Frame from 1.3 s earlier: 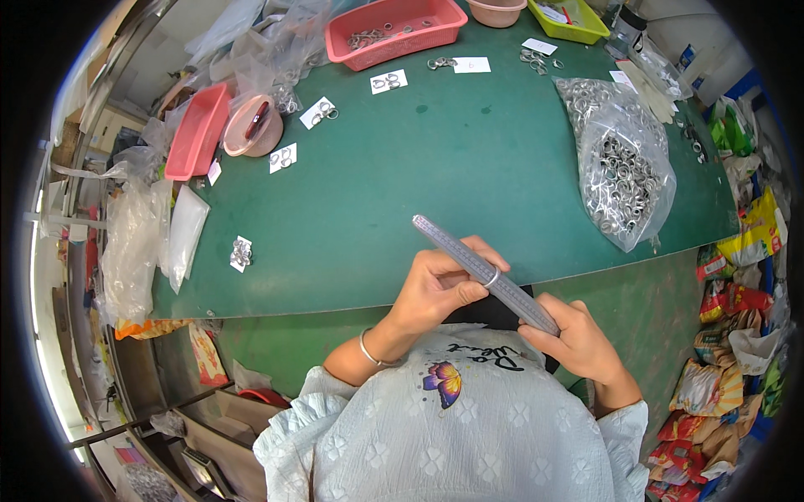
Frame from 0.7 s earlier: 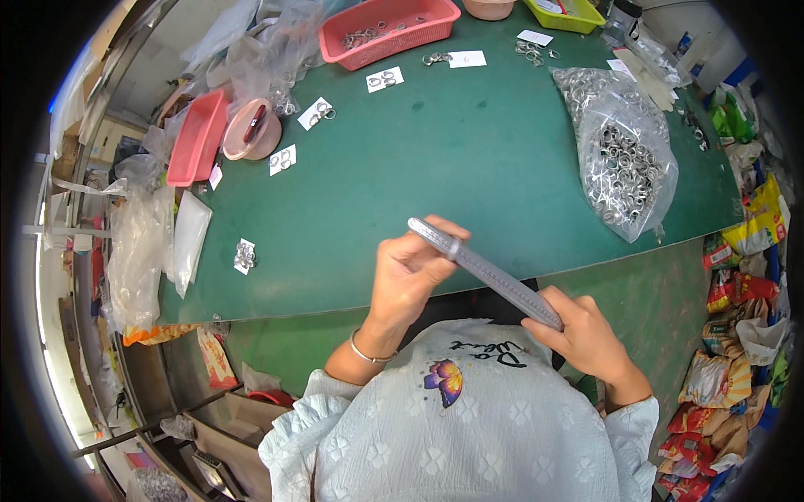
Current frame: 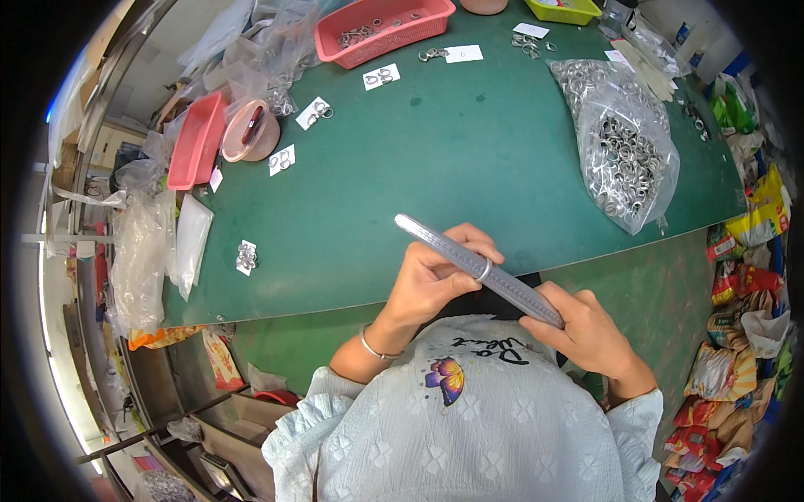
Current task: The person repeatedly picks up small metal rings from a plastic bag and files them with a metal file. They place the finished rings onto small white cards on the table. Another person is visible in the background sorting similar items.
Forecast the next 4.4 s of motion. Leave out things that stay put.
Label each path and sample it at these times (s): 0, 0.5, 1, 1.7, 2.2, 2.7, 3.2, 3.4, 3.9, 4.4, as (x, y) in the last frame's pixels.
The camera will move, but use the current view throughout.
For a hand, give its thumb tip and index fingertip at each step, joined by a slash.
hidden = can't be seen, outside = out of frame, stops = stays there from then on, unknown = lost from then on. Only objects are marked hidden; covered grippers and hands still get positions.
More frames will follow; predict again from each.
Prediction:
small silver ring: (484, 271) (487, 278) (485, 274) (478, 266) (479, 275) (476, 279) stops
left hand: (480, 285)/(492, 266) (486, 293)/(499, 273) (481, 293)/(493, 268) (470, 279)/(487, 269) (474, 293)/(489, 271) (474, 297)/(488, 267) (474, 300)/(486, 273) (473, 303)/(488, 276) (467, 304)/(485, 279) (465, 302)/(486, 277)
right hand: (525, 325)/(535, 306) (526, 328)/(538, 308) (526, 334)/(536, 315) (525, 334)/(537, 314) (526, 338)/(532, 312) (524, 338)/(527, 307) (523, 336)/(527, 306) (523, 340)/(523, 312) (519, 343)/(520, 315) (519, 344)/(521, 318)

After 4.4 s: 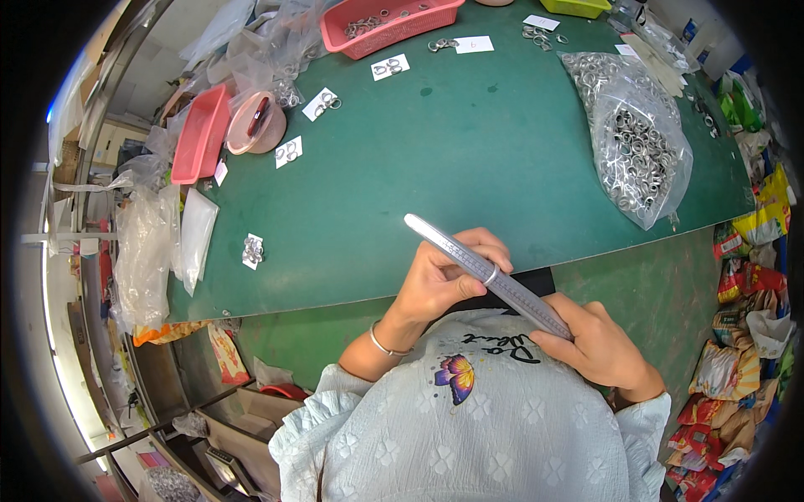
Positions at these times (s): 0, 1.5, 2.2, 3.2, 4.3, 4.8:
grey tapered metal ring-sizing rod: (491, 276) (489, 274) (500, 246) (521, 230) (527, 195) (532, 197)
small silver ring: (491, 275) (492, 277) (479, 235) (395, 197) (356, 66) hidden
left hand: (485, 297)/(505, 271) (486, 299)/(500, 273) (471, 237)/(483, 223) (378, 200)/(400, 190) (369, 64)/(366, 57) (307, 412)/(322, 426)
right hand: (536, 341)/(539, 314) (525, 336)/(529, 312) (535, 302)/(539, 282) (533, 276)/(531, 273) (532, 239)/(533, 237) (532, 235)/(533, 232)

